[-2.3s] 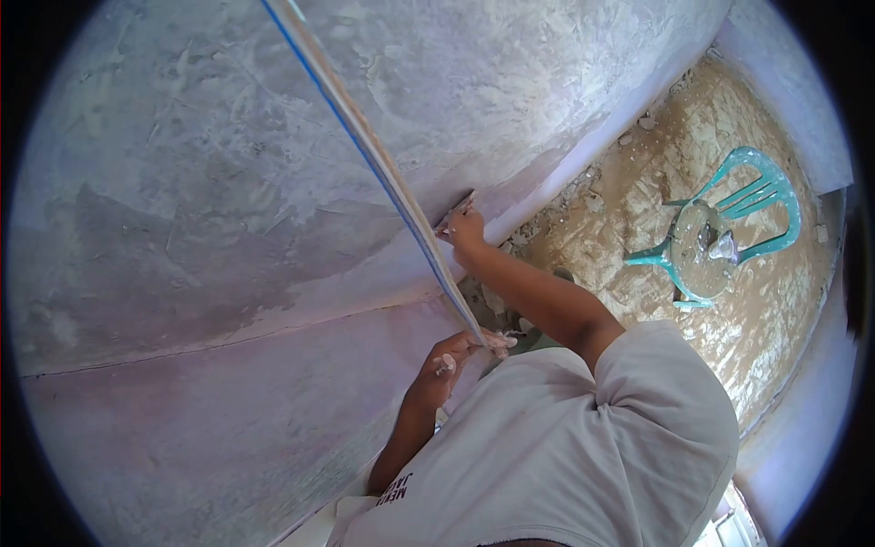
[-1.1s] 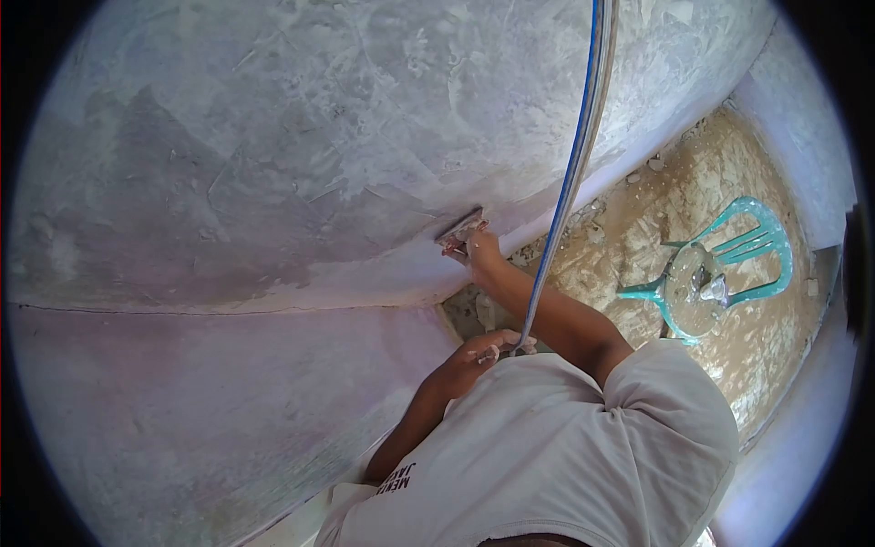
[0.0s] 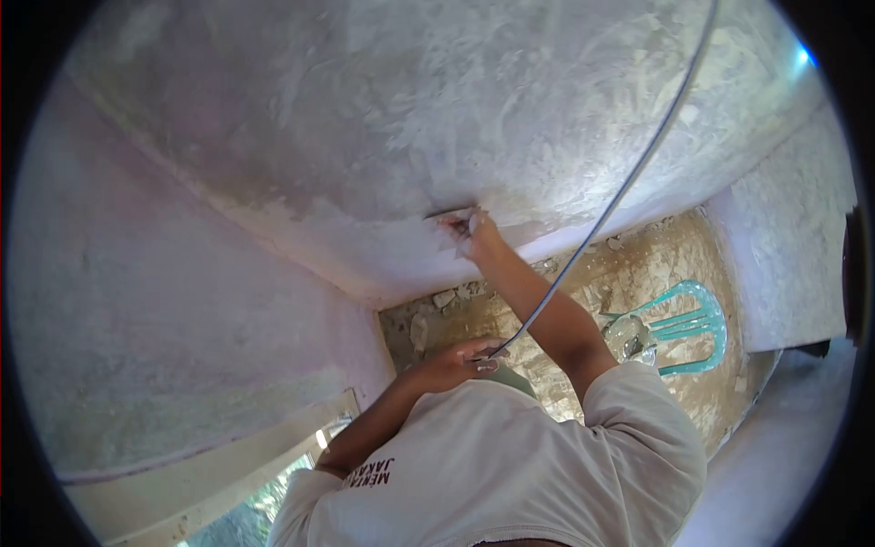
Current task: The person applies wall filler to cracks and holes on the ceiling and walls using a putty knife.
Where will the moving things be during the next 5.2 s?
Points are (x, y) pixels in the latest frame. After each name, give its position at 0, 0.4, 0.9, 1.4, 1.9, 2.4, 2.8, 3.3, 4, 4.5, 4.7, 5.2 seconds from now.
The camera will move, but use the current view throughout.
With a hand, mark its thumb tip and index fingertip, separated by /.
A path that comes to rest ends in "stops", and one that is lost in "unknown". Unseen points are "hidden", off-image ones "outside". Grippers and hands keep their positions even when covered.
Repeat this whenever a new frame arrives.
red plastic filler scraper: (454, 220) (546, 314) (629, 402) (638, 453) (660, 399) (680, 371) (697, 392) (711, 405) (689, 390) (669, 362) (664, 361) (662, 363)
blue and white electrical cable: (611, 209) (535, 179) (547, 148) (533, 170) (513, 248) stops
left hand: (495, 364)/(504, 343) (488, 325)/(494, 311) (530, 300)/(526, 300) (538, 278)/(519, 271) (485, 318)/(456, 320) (591, 296)/(585, 301) (618, 332)/(612, 332) (651, 372)/(646, 371) (660, 357)/(657, 343) stops
right hand: (466, 219)/(459, 219) (553, 321)/(549, 314) (628, 413)/(627, 405) (636, 463)/(637, 458) (660, 408)/(659, 403) (681, 381)/(679, 378) (699, 401)/(697, 396) (711, 413)/(710, 408) (691, 395)/(688, 394) (671, 371)/(669, 368) (665, 368)/(663, 365) (664, 370)/(661, 369)

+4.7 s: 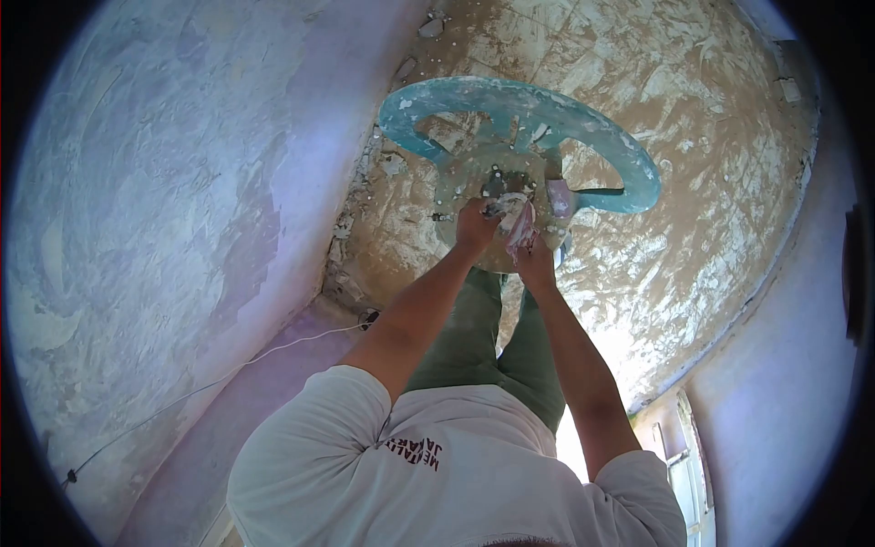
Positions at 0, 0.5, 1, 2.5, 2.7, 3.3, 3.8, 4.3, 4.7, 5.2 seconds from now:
red plastic filler scraper: (521, 228) (522, 231) (532, 236) (550, 243) (559, 247) (568, 255) (533, 258) (525, 254) (531, 257) (556, 244)
narrow filler-coated putty knife: (495, 208) (494, 209) (498, 211) (488, 221) (489, 223) (488, 232) (474, 243) (459, 247) (454, 247) (458, 253)
left hand: (500, 216)/(493, 202) (504, 217)/(496, 203) (508, 219)/(499, 206) (483, 226)/(483, 219) (476, 229)/(477, 224) (469, 245)/(472, 238) (445, 265)/(443, 249) (424, 266)/(424, 249) (415, 258)/(422, 246) (408, 256)/(417, 240)
right hand: (524, 246)/(525, 234) (529, 247)/(532, 237) (539, 251)/(542, 240) (558, 258)/(559, 247) (567, 259)/(568, 250) (576, 265)/(578, 258) (558, 266)/(550, 253) (553, 265)/(539, 246) (559, 269)/(544, 247) (583, 258)/(571, 232)

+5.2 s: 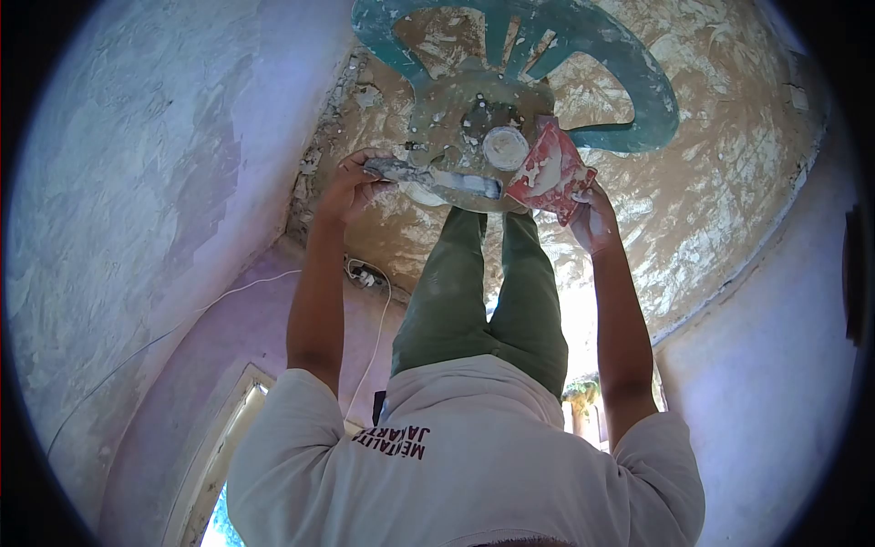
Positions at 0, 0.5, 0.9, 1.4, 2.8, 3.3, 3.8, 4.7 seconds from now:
red plastic filler scraper: (550, 174) (525, 182) (544, 182) (581, 206) (261, 451) (219, 410) (191, 362) (180, 337)
narrow filler-coated putty knife: (432, 178) (449, 159) (433, 157) (470, 149) hidden hidden hidden (369, 230)
left hand: (374, 174)/(385, 157) (389, 150)/(405, 139) (380, 149)/(390, 138) (456, 159)/(455, 149) (287, 458)/(284, 448) (266, 448)/(264, 440) (225, 427)/(224, 419) (161, 412)/(161, 410)
right hand: (582, 193)/(568, 164) (560, 194)/(544, 168) (580, 194)/(557, 163) (611, 227)/(597, 196) (268, 456)/(260, 447) (218, 412)/(217, 405) (189, 364)/(192, 357) (183, 342)/(181, 334)

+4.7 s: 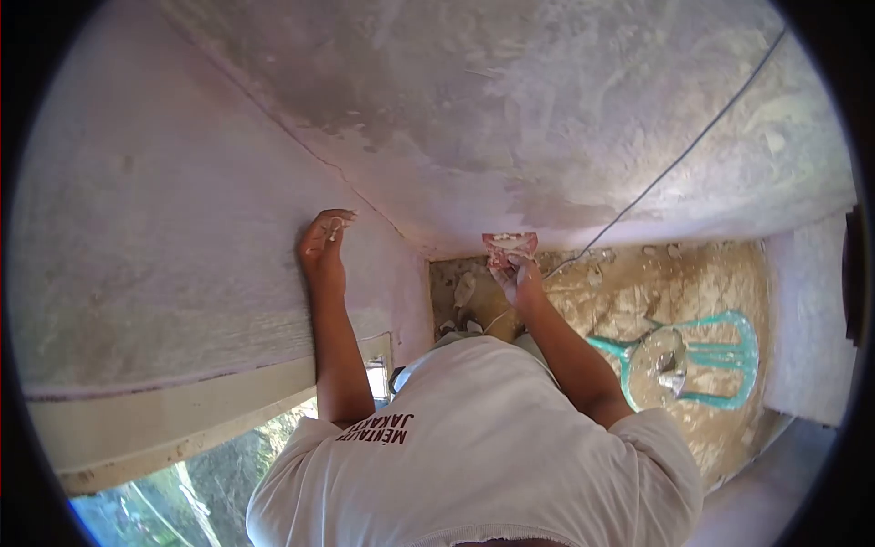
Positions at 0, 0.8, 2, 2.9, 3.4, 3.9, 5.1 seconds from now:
red plastic filler scraper: (510, 248) (507, 237) (501, 186) (515, 201) (525, 177) (536, 179) (550, 183)
left hand: (339, 221)/(347, 221) (348, 225)/(352, 225) (364, 221)/(370, 228) (370, 218)/(377, 225) (380, 221)/(386, 228) stops
right hand: (512, 258)/(509, 247) (508, 248)/(506, 238) (500, 192)/(498, 187) (522, 208)/(520, 202) (530, 189)/(527, 179) (541, 175)/(538, 172) (556, 180)/(555, 177)

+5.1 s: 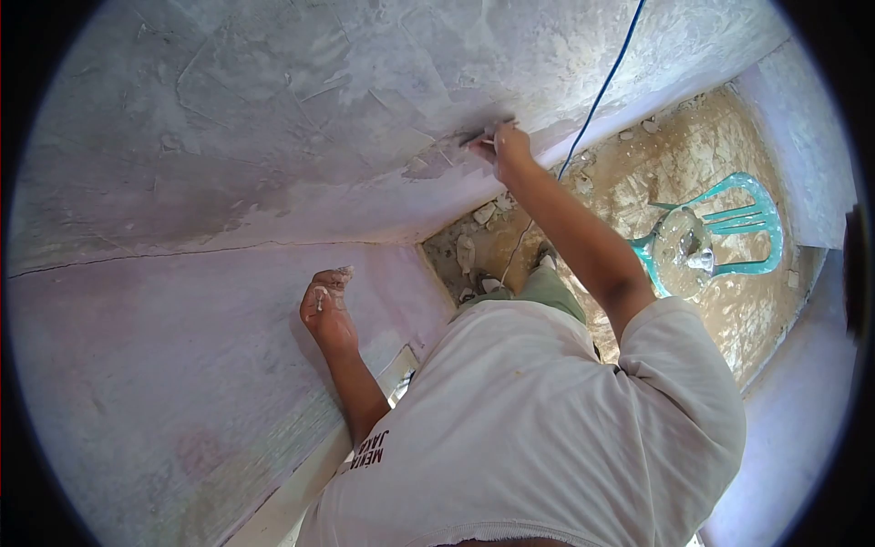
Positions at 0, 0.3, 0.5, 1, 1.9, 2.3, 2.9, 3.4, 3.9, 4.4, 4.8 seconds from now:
red plastic filler scraper: (487, 135) (502, 163) (502, 160) (476, 166) (476, 195) (451, 174) (457, 173) (483, 179) (493, 188) (480, 194) (449, 180)
left hand: (322, 289)/(334, 285) (324, 287)/(338, 282) (327, 287)/(340, 282) (329, 283)/(344, 277) (384, 290)/(394, 295) (387, 300)/(398, 308) (395, 304)/(406, 313) (430, 308)/(441, 316) (462, 332)/(474, 332) (489, 342)/(500, 345) (485, 355)/(495, 360)
right hand: (491, 129)/(489, 126) (512, 166)/(508, 164) (510, 164)/(507, 160) (487, 178)/(482, 170) (486, 206)/(482, 195) (453, 185)/(452, 182) (467, 184)/(463, 173) (486, 182)/(485, 178) (494, 192)/(495, 187) (489, 202)/(488, 195) (453, 171)/(453, 168)

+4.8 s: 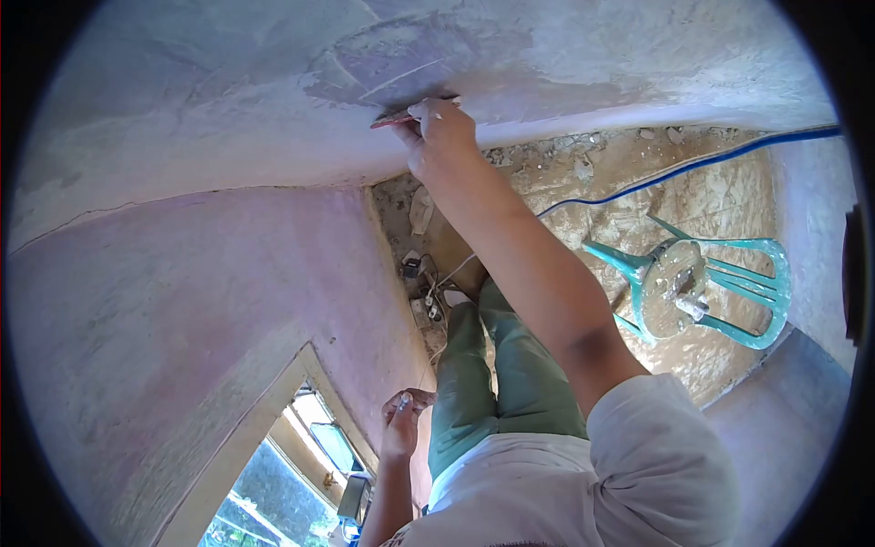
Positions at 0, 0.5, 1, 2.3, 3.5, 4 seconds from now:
red plastic filler scraper: (407, 116) (464, 143) (406, 149) (446, 155) (460, 146) (502, 122)
left hand: (406, 396)/(420, 407) (387, 405)/(401, 414) (394, 398)/(408, 409) (395, 370)/(411, 381) (407, 360)/(419, 372) (406, 363)/(417, 373)
right hand: (418, 102)/(420, 96) (466, 152)/(472, 144) (419, 181)/(419, 162) (463, 168)/(461, 156) (474, 162)/(480, 151) (502, 119)/(505, 112)

